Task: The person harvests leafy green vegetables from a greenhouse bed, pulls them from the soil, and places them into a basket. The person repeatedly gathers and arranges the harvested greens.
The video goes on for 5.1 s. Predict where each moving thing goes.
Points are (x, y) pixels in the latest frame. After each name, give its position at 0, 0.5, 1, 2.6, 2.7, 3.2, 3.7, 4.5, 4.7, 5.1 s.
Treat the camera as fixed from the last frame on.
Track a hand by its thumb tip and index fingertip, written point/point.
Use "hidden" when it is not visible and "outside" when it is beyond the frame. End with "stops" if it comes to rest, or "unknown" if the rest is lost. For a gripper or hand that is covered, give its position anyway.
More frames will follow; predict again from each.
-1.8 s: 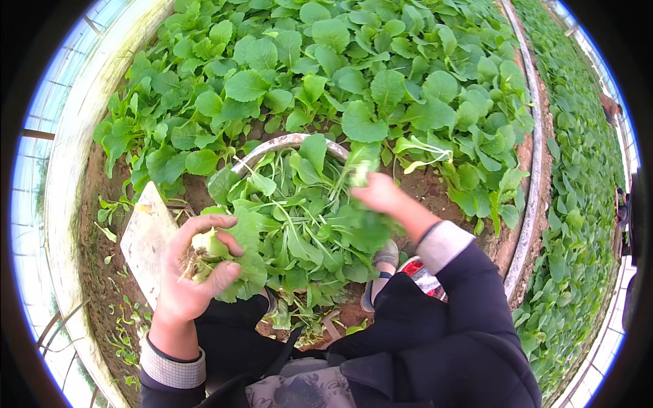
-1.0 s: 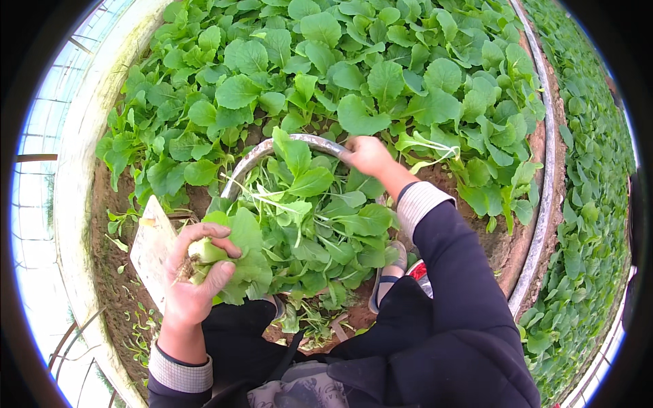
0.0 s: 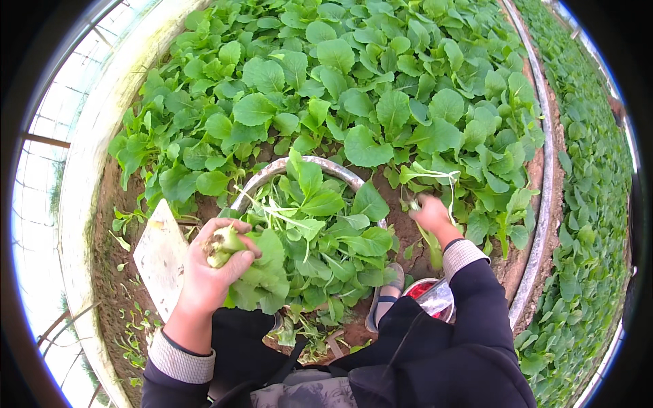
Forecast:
bunch of leafy greens with roots: (240, 257) (250, 288) (222, 260) (227, 271) (213, 261) (199, 274) (204, 255) (194, 236) (172, 247) (207, 232)
small leafy green plant: (426, 230) (304, 218) (230, 225) hidden hidden hidden hidden hidden hidden hidden
small white bucket with red ties and a packet: (428, 301) (428, 301) (428, 301) (428, 301) (428, 301) (428, 301) (428, 301) (436, 287) (438, 285) (440, 280)
left hand: (255, 254)/(247, 226) (270, 284)/(260, 243) (237, 258)/(226, 227) (235, 268)/(230, 232) (214, 253)/(204, 229) (208, 267)/(192, 234) (216, 252)/(201, 227) (194, 208)/(175, 195) (157, 225)/(136, 211) (207, 210)/(193, 190)
right hand: (416, 210)/(421, 201) (317, 198)/(321, 185) (318, 188)/(333, 169) (254, 224)/(255, 225) (318, 257)/(331, 258) (326, 288)/(327, 288) (326, 367)/(336, 366) (377, 253)/(391, 247) (468, 276)/(477, 277) (454, 271)/(455, 269)

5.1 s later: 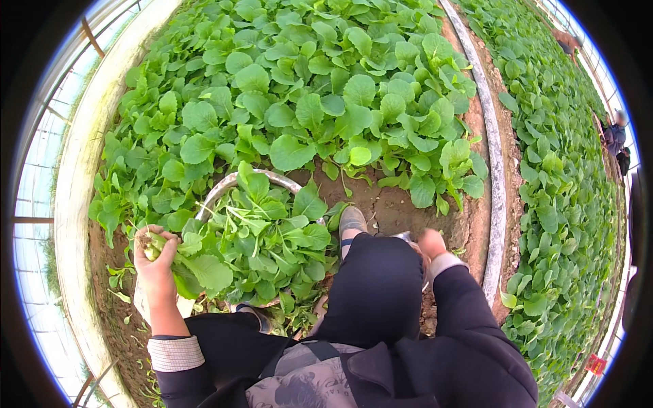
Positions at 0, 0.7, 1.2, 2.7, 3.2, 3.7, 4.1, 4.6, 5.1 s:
bunch of leafy greens with roots: (175, 257) (196, 233) (194, 243) (183, 274) (187, 278) (191, 275) (196, 269) (189, 277) (194, 280)
leafy green plant with long root: (464, 173) (464, 169) (455, 174) (140, 249) (126, 278) (146, 254) (152, 266) (195, 220) (154, 293)
left hand: (171, 240)/(158, 228) (199, 230)/(191, 214) (200, 236)/(187, 221) (193, 282)/(174, 241) (195, 287)/(174, 248) (200, 286)/(186, 255) (204, 275)/(188, 245) (194, 273)/(176, 248) (190, 263)/(178, 235)
right hand: (420, 237)/(420, 235) (433, 188)/(438, 182) (434, 199)/(440, 189) (180, 181)/(181, 182) (188, 213)/(191, 185) (180, 200)/(182, 195) (169, 204)/(178, 199) (190, 151)/(199, 144) (148, 230)/(155, 225)

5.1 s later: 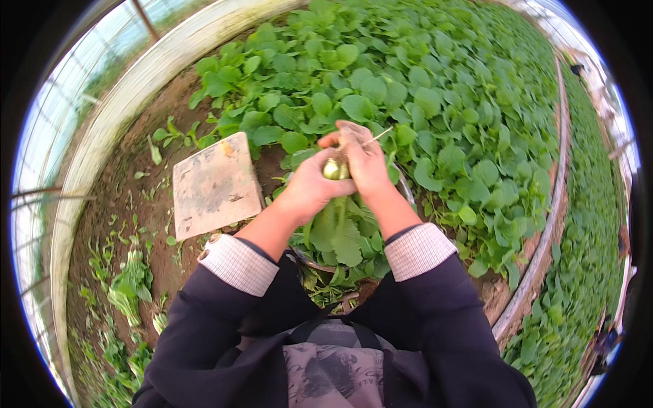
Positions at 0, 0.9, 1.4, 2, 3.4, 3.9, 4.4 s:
bunch of leafy greens with roots: (335, 199) (363, 175) (360, 170) (362, 174) (351, 182) (354, 176) (353, 185)
large leafy green plant with muddy root: hidden (451, 169) (451, 169) (450, 168) (448, 158) (456, 166) (464, 167)
left hand: (358, 185)/(351, 155) (372, 181)/(370, 155) (365, 180)/(361, 151) (364, 186)/(365, 157) (363, 202)/(365, 168) stops
right hand: (342, 129)/(334, 130) (398, 175)/(389, 188) (433, 229)/(439, 222) (430, 203)/(431, 197) (412, 201)/(413, 195) (424, 200)/(427, 185) (431, 193)/(433, 188)

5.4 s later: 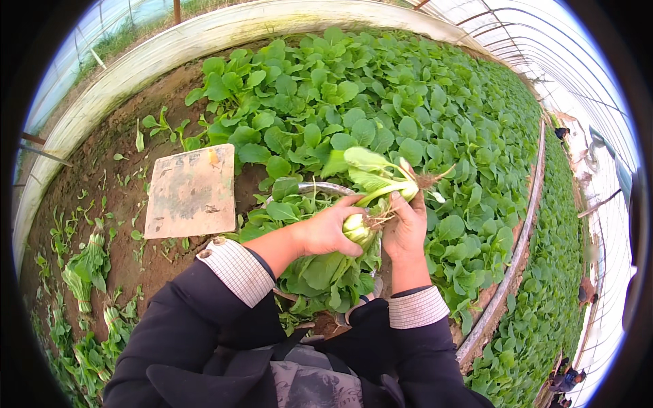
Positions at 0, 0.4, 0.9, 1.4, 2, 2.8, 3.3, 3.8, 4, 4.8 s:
bunch of leafy greens with roots: (349, 240) (337, 224) (332, 220) (333, 245) (305, 233) (316, 228) (303, 214) (326, 222) (330, 217) (357, 221)
large leafy green plant with muddy root: (386, 184) (343, 184) (338, 193) (357, 211) (348, 213) (346, 197) (379, 208) (336, 207) (335, 207) (369, 223)
left hand: (359, 252)/(370, 220) (335, 228)/(344, 203) (328, 223)/(337, 200) (337, 257)/(351, 228) (307, 239)/(331, 210) (324, 237)/(338, 205) (318, 215)/(327, 192) (336, 213)/(330, 171) (344, 215)/(327, 167) (373, 205)/(370, 183)
right hand: (394, 192)/(404, 166) (384, 191)/(393, 180) (380, 189)/(378, 199) (391, 165)/(384, 177) (364, 192)/(357, 187) (361, 167)/(356, 175) (360, 176)/(363, 177) (320, 187)/(326, 166) (317, 193)/(332, 167) (371, 192)/(376, 185)

